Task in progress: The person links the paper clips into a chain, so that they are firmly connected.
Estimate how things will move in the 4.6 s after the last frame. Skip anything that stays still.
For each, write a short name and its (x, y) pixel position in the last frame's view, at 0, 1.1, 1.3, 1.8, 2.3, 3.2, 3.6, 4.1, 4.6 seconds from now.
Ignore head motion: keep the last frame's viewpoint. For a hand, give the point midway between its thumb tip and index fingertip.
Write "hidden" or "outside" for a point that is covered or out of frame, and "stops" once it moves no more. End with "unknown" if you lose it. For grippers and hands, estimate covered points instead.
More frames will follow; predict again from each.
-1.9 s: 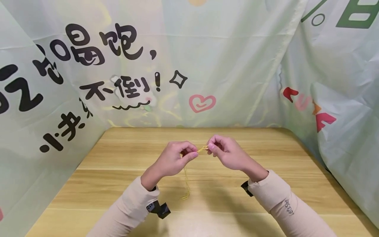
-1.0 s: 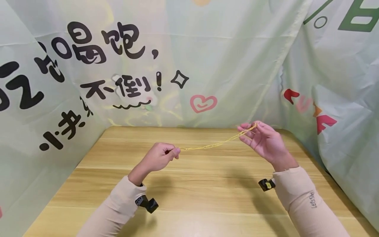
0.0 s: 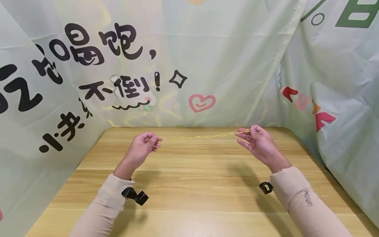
yellow paper clip chain: (204, 137) (197, 160) (198, 158) (197, 159) (198, 159) stops
left hand: (160, 139) (181, 142) (188, 144) (194, 149) (198, 153) (195, 153) (195, 152) (189, 147) (193, 151)
right hand: (254, 130) (218, 140) (214, 143) (205, 148) (207, 148) (203, 156) (204, 157) (206, 154) (206, 153)

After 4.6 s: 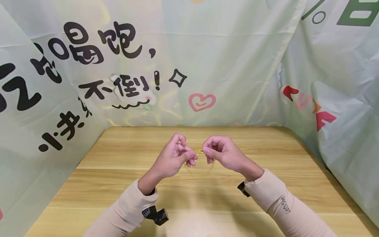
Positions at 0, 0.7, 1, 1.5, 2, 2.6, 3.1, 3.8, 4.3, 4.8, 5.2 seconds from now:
right hand: (206, 152) (204, 156) (203, 153) (205, 151) (209, 148) (208, 146) (204, 150) (211, 140) (207, 147) (206, 149) (203, 149)

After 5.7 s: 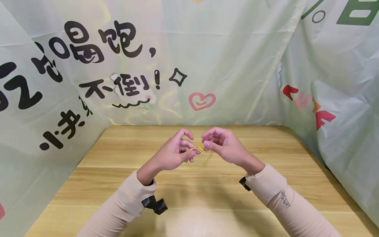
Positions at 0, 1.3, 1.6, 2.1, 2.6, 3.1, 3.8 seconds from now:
left hand: (197, 147) (195, 149) (199, 148) (202, 152) (194, 148) (189, 148) (191, 149)
right hand: (206, 142) (211, 145) (208, 145) (208, 144) (213, 142) (220, 141) (221, 147)

